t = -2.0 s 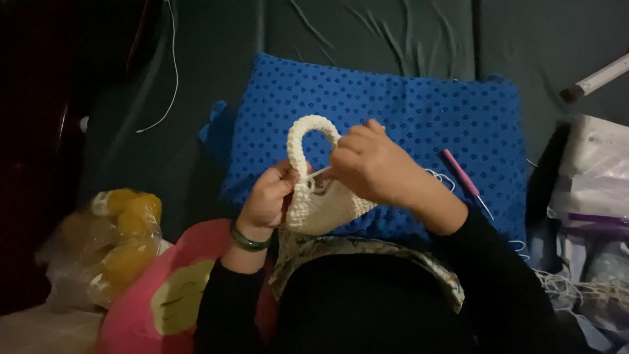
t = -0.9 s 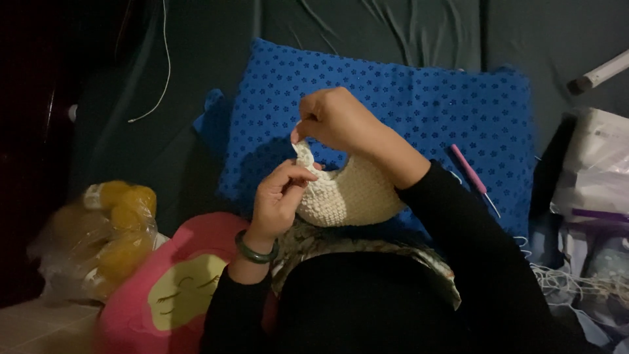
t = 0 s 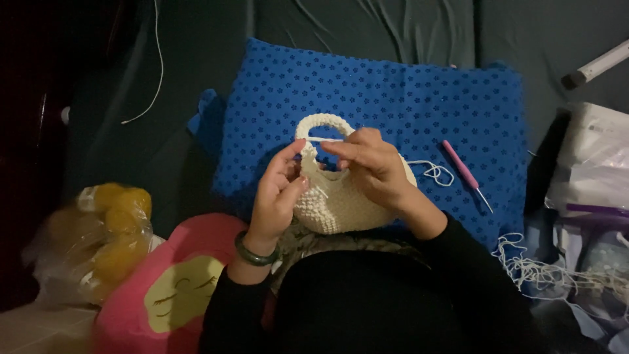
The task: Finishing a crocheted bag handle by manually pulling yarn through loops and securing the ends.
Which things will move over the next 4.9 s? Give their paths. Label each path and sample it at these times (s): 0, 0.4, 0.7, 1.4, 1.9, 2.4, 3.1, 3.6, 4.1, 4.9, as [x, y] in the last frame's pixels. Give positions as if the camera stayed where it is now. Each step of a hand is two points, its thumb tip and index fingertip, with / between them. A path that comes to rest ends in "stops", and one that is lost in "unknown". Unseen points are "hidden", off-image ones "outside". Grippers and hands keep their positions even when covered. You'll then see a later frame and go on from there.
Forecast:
cream crocheted bag: [339, 197] [340, 200] [341, 202] [341, 203] [341, 205] [344, 209] [342, 190] [346, 199] [366, 196] [353, 208]
needle threaded with white yarn: [322, 142] [339, 156] [325, 177] [326, 183] [324, 181] [329, 185] [332, 221] [343, 163] [360, 100] [331, 177]
left hand: [304, 178]/[301, 140] [302, 183]/[304, 152] [306, 185]/[304, 155] [303, 189]/[305, 156] [304, 189]/[303, 156] [307, 192]/[306, 158] [307, 189]/[304, 153] [325, 189]/[313, 148] [333, 198]/[322, 163] [327, 199]/[326, 166]
right hand: [346, 151]/[324, 147] [354, 150]/[354, 149] [344, 167]/[327, 178] [335, 187]/[327, 190] [335, 187]/[328, 185] [334, 188]/[331, 186] [338, 206]/[334, 216] [362, 167]/[360, 169] [370, 94]/[365, 96] [344, 151]/[331, 145]

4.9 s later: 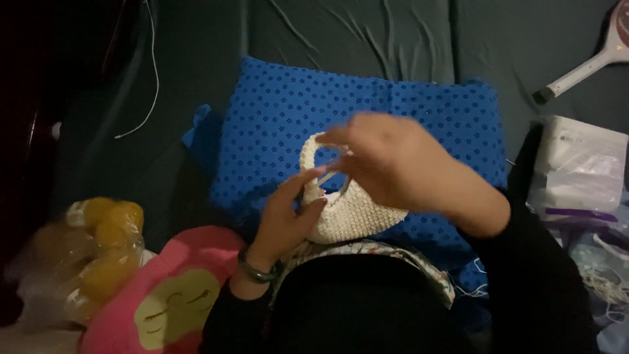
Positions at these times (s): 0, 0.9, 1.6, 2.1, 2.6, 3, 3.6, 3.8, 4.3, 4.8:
cream crocheted bag: [349, 208] [359, 201] [332, 166] [326, 169] [326, 171] [337, 173] [374, 175] [379, 175] [368, 173] [369, 174]
needle threaded with white yarn: [329, 175] [318, 279] [340, 253] [311, 238] [315, 236] [398, 219] [418, 221] [405, 212] [395, 198] [397, 200]
left hand: [324, 200]/[322, 169] [297, 189]/[313, 168] [280, 186]/[294, 179] [267, 185]/[291, 186] [274, 186]/[294, 181] [307, 179]/[314, 172] [379, 175]/[380, 173] [386, 175]/[385, 173] [363, 171]/[364, 171] [374, 180]/[370, 176]
right hand: [341, 151]/[329, 144] [310, 296]/[328, 271] [334, 255]/[332, 232] [311, 234]/[317, 221] [311, 244]/[319, 193] [432, 200]/[407, 210] [442, 219]/[428, 225] [412, 216]/[404, 215] [406, 204]/[401, 201] [413, 208]/[404, 202]

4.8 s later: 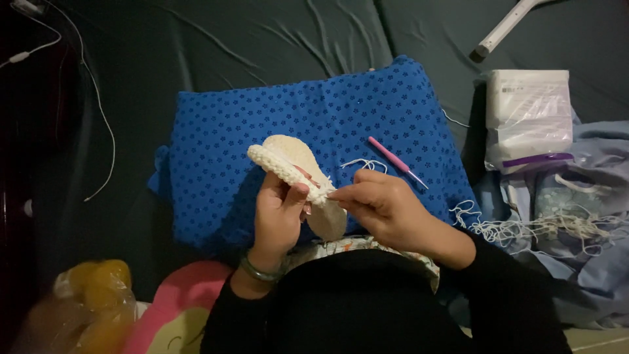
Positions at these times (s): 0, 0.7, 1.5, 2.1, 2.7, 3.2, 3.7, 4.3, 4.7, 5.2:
cream crocheted bag: [303, 177] [302, 180] [304, 179] [302, 176] [300, 177] [300, 181] [298, 176] [281, 161] [282, 152] [257, 164]
left hand: [306, 182]/[307, 179] [303, 179]/[308, 173] [322, 182]/[311, 177] [312, 171]/[306, 171] [314, 176]/[307, 174] [327, 189]/[320, 178] [332, 184]/[327, 175] [314, 198]/[304, 195] [305, 207]/[297, 191] [302, 217]/[294, 187]
right hand: [343, 200]/[334, 197] [333, 198]/[330, 195] [335, 195]/[335, 192] [333, 185]/[331, 184] [330, 188]/[330, 188] [327, 197]/[345, 169] [333, 177]/[328, 176] [294, 202]/[292, 206] [272, 235]/[262, 232] [275, 237]/[281, 240]

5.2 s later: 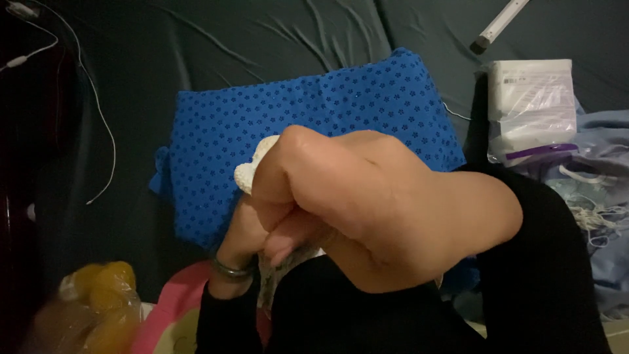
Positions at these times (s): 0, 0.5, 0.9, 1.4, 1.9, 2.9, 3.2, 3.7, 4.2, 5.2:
cream crocheted bag: [255, 162] [273, 168] [281, 190] [270, 202] [259, 191] [255, 167] [256, 157] stops
needle threaded with white yarn: hidden hidden [325, 244] hidden hidden [325, 145] [288, 174] [290, 171] [291, 172] [291, 165]
left hand: [301, 215]/[293, 185] [300, 204]/[301, 194] [265, 226]/[266, 228] [249, 251]/[248, 241] [262, 260]/[260, 244] [261, 165]/[269, 152] [265, 144]/[271, 151] [270, 147]/[274, 158] [272, 149]/[276, 158] [264, 142]/[268, 145]
right hand: [263, 231]/[267, 233] [308, 197]/[315, 204] [341, 276]/[326, 242] [294, 302]/[277, 276] [293, 279]/[284, 258] [349, 122]/[336, 118] [300, 177]/[292, 175] [296, 178]/[293, 168] [297, 179]/[292, 176] [293, 169]/[292, 168]

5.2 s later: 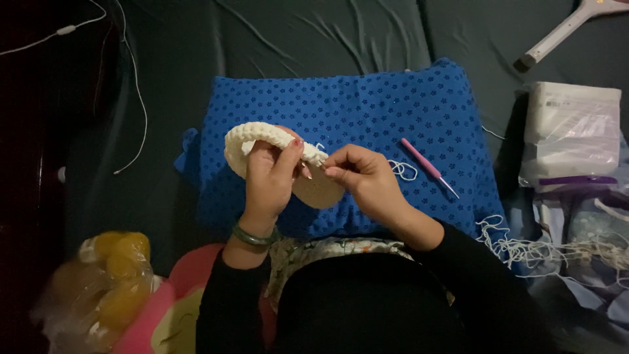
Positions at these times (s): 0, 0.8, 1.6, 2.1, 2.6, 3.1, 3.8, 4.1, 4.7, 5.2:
cream crocheted bag: [290, 152] [286, 155] [283, 155] [256, 154] [299, 156] [308, 151] [308, 152] [307, 151] [303, 152] [293, 146]
needle threaded with white yarn: [321, 165] [325, 159] hidden hidden [355, 142] [326, 144] stops
left hand: [298, 139]/[302, 142] [311, 152]/[311, 152] [324, 152]/[321, 153] [308, 155]/[309, 148] [299, 135]/[295, 129] [309, 117]/[308, 127] [317, 121]/[312, 120] [306, 120]/[308, 128] [304, 123]/[303, 117] [302, 122]/[306, 129]
right hand: [323, 169]/[321, 168] [327, 158]/[334, 145] [322, 148]/[315, 152] [290, 162]/[276, 187] [376, 115]/[356, 122] [338, 142]/[331, 144] [334, 145]/[327, 139] [334, 143]/[328, 141] [329, 138]/[326, 140] [327, 140]/[326, 147]

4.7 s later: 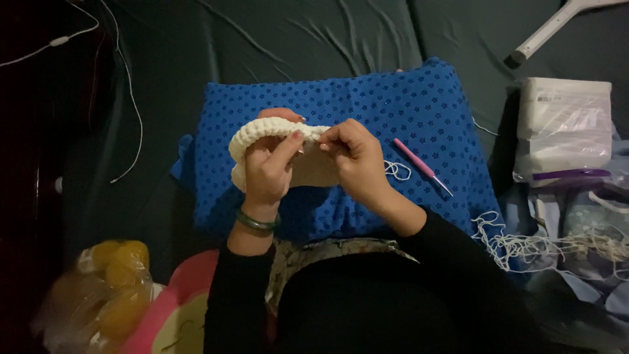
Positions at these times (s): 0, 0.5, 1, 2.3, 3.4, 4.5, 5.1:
cream crocheted bag: [298, 155] [288, 149] [283, 149] [281, 150] [285, 155] [301, 159] [298, 152]
needle threaded with white yarn: [318, 142] [318, 146] [317, 145] hidden hidden hidden [324, 159]
left hand: [297, 126]/[296, 120] [296, 125]/[300, 132] [298, 133]/[302, 130] [315, 129]/[325, 113] [322, 129]/[331, 139] [299, 123]/[306, 117] [263, 131]/[275, 114]
right hand: [324, 140]/[321, 142] [322, 142]/[321, 149] [322, 143]/[332, 137] [336, 128]/[326, 125] [337, 106]/[335, 123] [335, 154]/[332, 159] [317, 176]/[325, 156]

